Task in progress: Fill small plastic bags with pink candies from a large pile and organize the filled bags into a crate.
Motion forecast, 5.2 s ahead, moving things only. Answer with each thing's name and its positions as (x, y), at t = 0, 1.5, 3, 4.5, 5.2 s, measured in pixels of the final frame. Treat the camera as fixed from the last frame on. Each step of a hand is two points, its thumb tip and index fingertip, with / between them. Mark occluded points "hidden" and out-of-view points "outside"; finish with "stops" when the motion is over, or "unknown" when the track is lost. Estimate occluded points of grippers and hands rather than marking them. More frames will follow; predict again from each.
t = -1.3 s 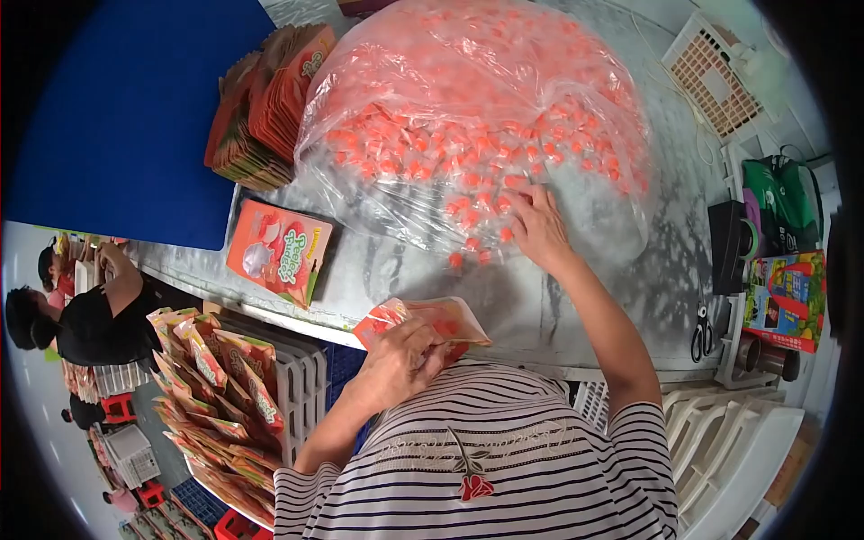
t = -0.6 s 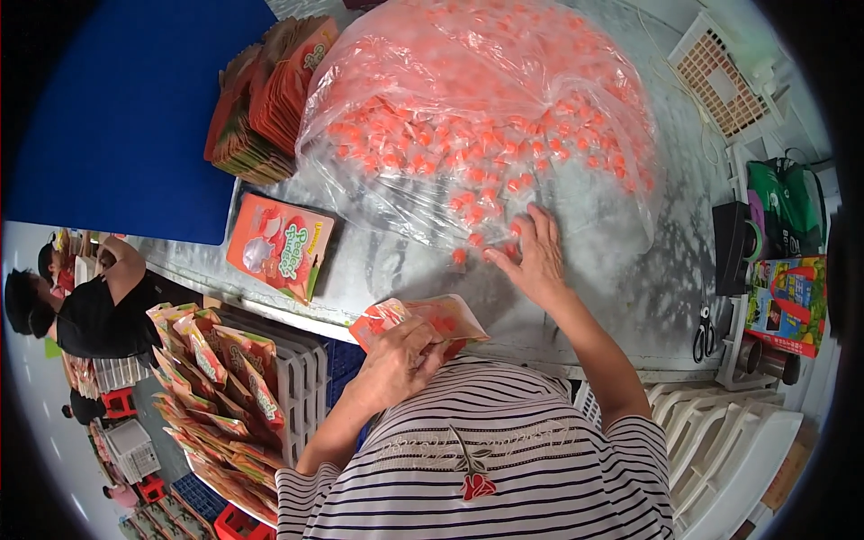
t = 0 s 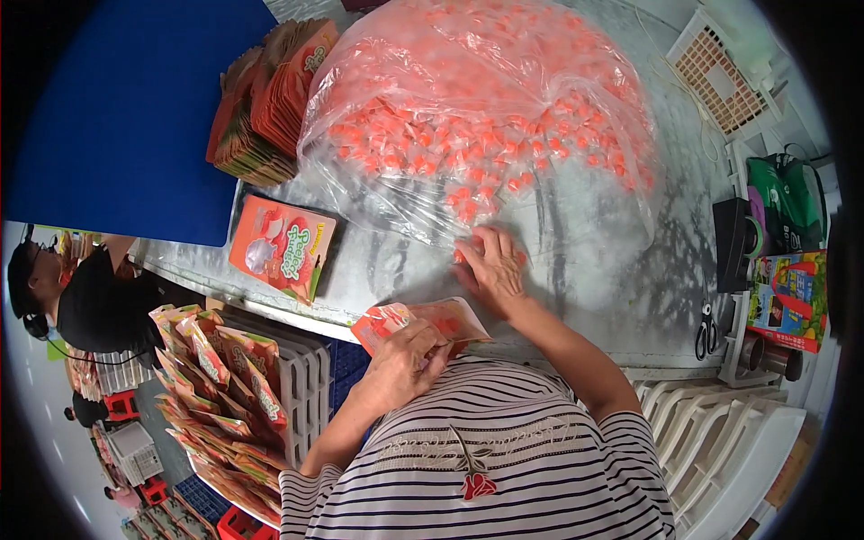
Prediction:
red Peeled Fudge pouch: (425, 328) (424, 310) (425, 322) stops
handful of pink wrapped candies: (486, 251) (477, 281) hidden hidden hidden
handful of pink wrapped candies: hidden (470, 206) (470, 219) (483, 244) (514, 252)
left hand: (444, 352)/(443, 344) (467, 336)/(473, 324) (431, 335)/(423, 332) (434, 333)/(428, 331) (437, 331)/(431, 327)
right hand: (460, 269)/(458, 243) (485, 274)/(482, 254) (476, 248)/(462, 218) (468, 272)/(466, 229) (499, 248)/(500, 237)

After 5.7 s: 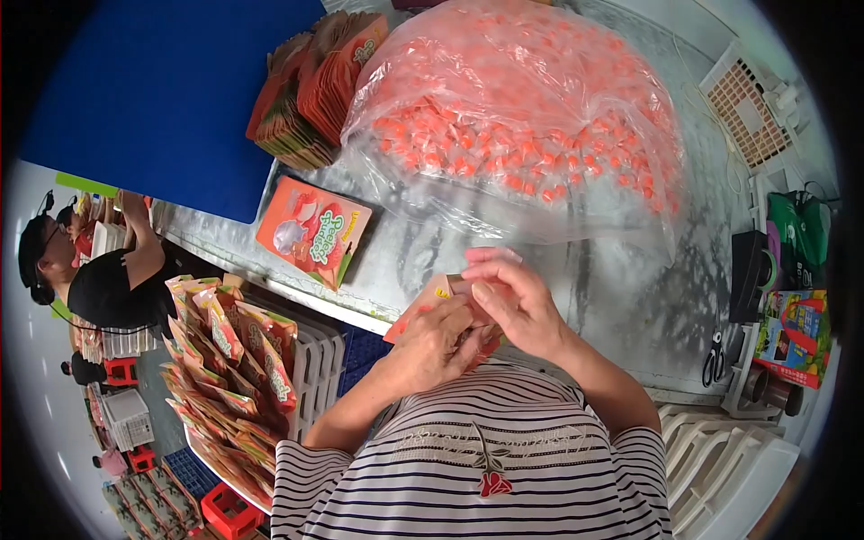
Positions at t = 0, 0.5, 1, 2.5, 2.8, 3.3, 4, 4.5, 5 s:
red Peeled Fudge pouch: (443, 317) (470, 294) (502, 315) (506, 314) (505, 321) (504, 321) (505, 268) (321, 305) (156, 440)
left hand: (479, 333)/(474, 325) (497, 335)/(493, 327) (493, 335)/(504, 282) (459, 273)/(478, 273) (485, 295)/(490, 284) (483, 292)/(491, 286) (483, 298)/(438, 246) (336, 333)/(275, 307) (173, 446)/(151, 449)
right hand: (483, 285)/(471, 269) (507, 337)/(505, 315) (533, 353)/(530, 341) (552, 281)/(542, 279) (532, 294)/(525, 287) (533, 294)/(523, 283) (544, 266)/(546, 278) (388, 362)/(373, 349) (389, 336)/(381, 335)

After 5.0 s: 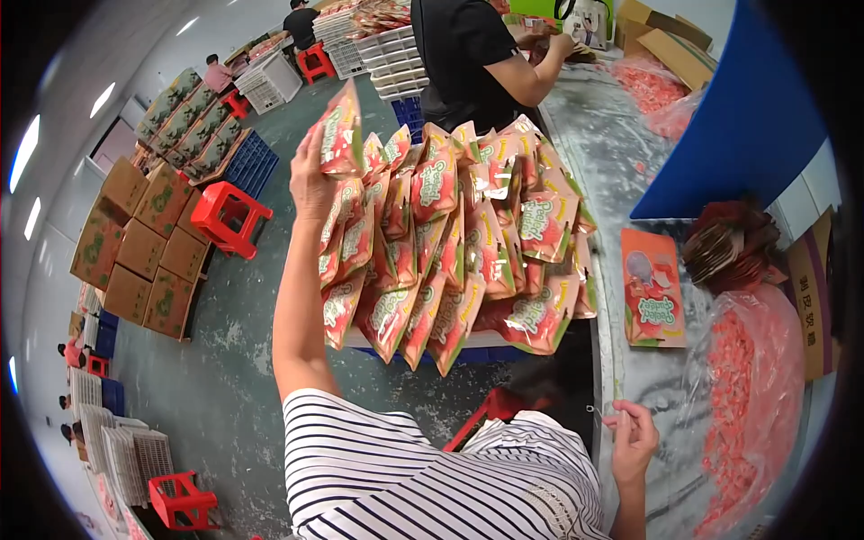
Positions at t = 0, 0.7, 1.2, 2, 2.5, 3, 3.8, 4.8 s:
red Peeled Fudge pouch: (652, 286) (652, 286) (646, 281) (657, 420) (640, 449) (620, 438) (640, 445) (636, 444)
left hand: (338, 158)/(324, 126) (497, 168)/(494, 151) (633, 340)/(638, 315) (676, 430)/(692, 413) (644, 454)/(668, 458) (619, 459)/(635, 457) (630, 461)/(642, 459) (635, 461)/(639, 458)
right hand: (624, 415)/(620, 406) (609, 432)/(606, 427) (614, 468)/(611, 463) (659, 458)/(652, 460) (646, 462)/(643, 467) (634, 465)/(637, 467) (670, 451)/(692, 441) (661, 469)/(686, 463)

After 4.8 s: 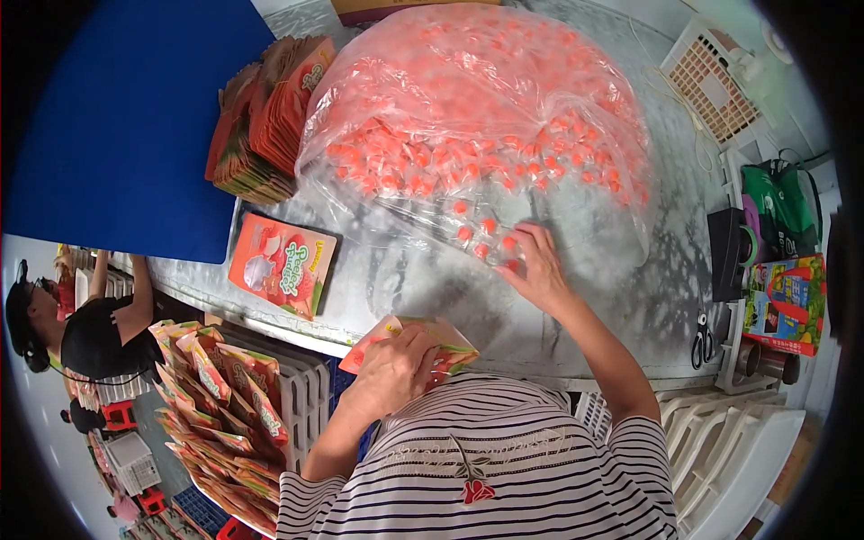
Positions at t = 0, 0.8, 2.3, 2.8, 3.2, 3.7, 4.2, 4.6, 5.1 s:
red Peeled Fudge pouch: (412, 351) (415, 352) (433, 346) (430, 338) (439, 344) (434, 341) (433, 345) stops
handful of pink wrapped candies: (493, 243) (509, 267) (483, 299) hidden hidden hidden hidden hidden hidden
handful of pink wrapped candies: hidden hidden hidden hidden hidden (524, 175) (514, 230) (516, 250) (512, 250)
left hand: (435, 353)/(435, 345) (430, 351)/(431, 341) (467, 346)/(469, 339) (475, 354)/(478, 342) (449, 349)/(447, 339) (442, 346)/(437, 339) stops
right hand: (500, 268)/(507, 231) (500, 289)/(513, 233) (476, 286)/(469, 273) (471, 365)/(465, 336) (507, 231)/(509, 214) (500, 188)/(521, 166) (506, 246)/(515, 222) (567, 249)/(569, 232) (515, 274)/(532, 218)

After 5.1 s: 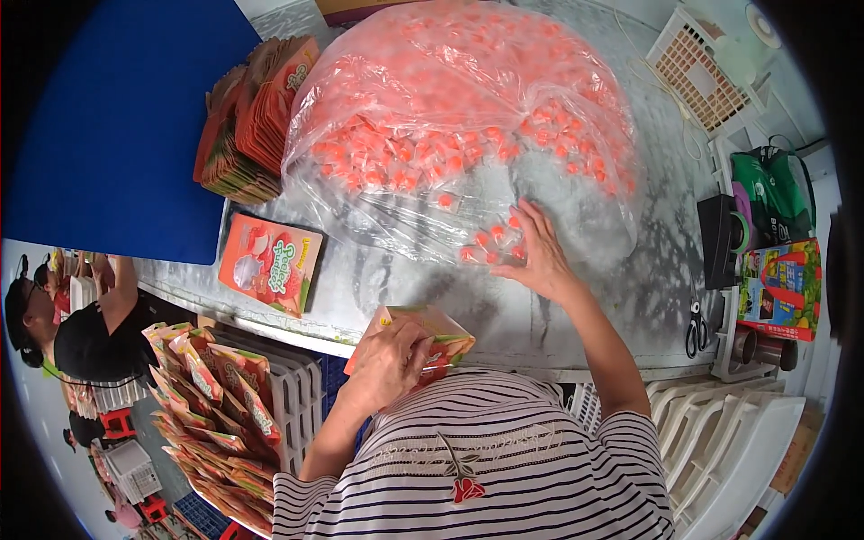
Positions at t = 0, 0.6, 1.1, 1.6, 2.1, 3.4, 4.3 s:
handful of pink wrapped candies: (497, 242) (499, 240) (499, 237) (503, 276) (465, 292) (454, 301) hidden
left hand: (427, 343)/(422, 339) (427, 344)/(424, 338) (425, 342)/(419, 336) (430, 335)/(424, 330) (449, 342)/(450, 332) (444, 349)/(447, 336) (430, 350)/(425, 345)
right hand: (501, 265)/(515, 209) (448, 264)/(445, 245) (487, 244)/(499, 202) (490, 278)/(491, 270) (444, 292)/(445, 287) (448, 269)/(426, 255) (446, 285)/(436, 257)

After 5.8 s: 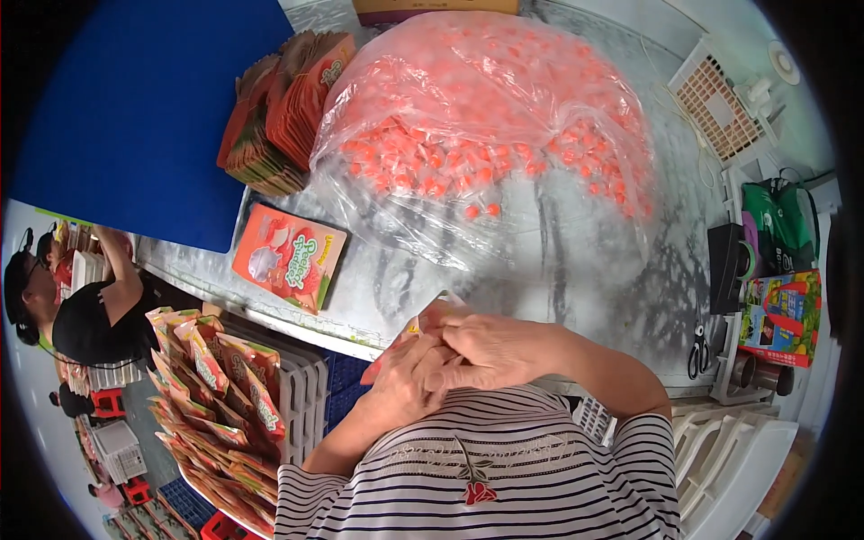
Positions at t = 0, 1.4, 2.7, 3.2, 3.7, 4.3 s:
handful of pink wrapped candies: hidden (490, 239) (526, 273) (525, 270) (520, 282) (543, 282)
left hand: (450, 368)/(456, 352) (436, 341)/(428, 339) (433, 344)/(427, 341) (435, 348)/(429, 344) (439, 344)/(433, 341) (441, 346)/(436, 341)
right hand: (428, 373)/(452, 354) (505, 284)/(528, 239) (571, 241)/(563, 234) (494, 278)/(482, 255) (507, 298)/(525, 245) (534, 280)/(533, 269)

